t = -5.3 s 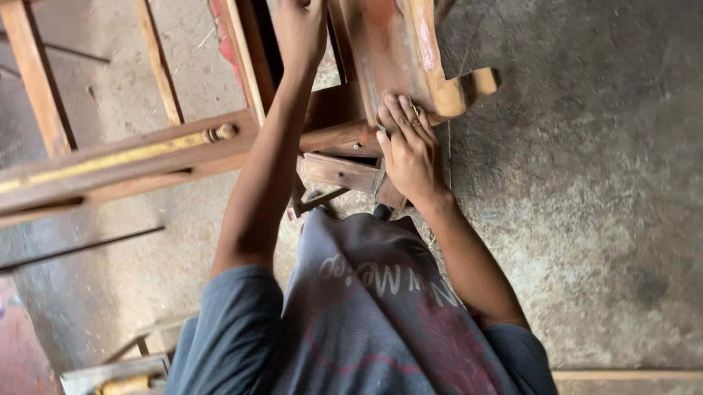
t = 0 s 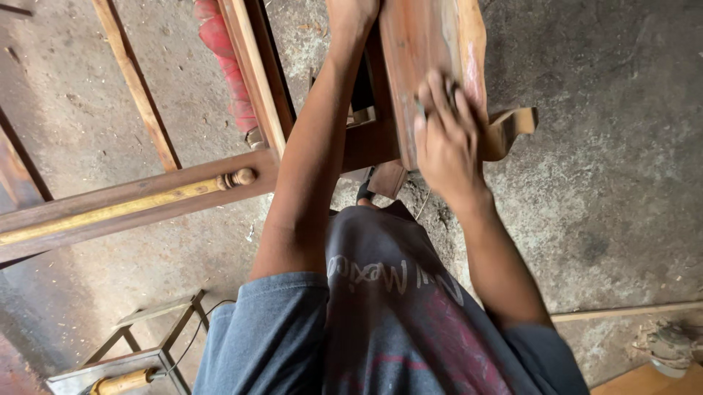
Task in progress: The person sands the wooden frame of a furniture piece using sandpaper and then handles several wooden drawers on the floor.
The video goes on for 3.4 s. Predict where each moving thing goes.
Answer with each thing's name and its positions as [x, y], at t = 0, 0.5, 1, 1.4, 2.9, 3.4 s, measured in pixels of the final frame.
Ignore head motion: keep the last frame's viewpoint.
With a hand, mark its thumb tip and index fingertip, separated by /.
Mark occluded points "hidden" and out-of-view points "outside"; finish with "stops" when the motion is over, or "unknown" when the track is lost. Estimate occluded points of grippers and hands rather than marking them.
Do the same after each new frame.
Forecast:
folded gray sandpaper: [436, 100] [409, 62] [393, 11] [415, 79] hidden hidden
right hand: [420, 97]/[421, 65] [394, 72]/[387, 42] [383, 24]/outside [403, 87]/[402, 51] outside outside

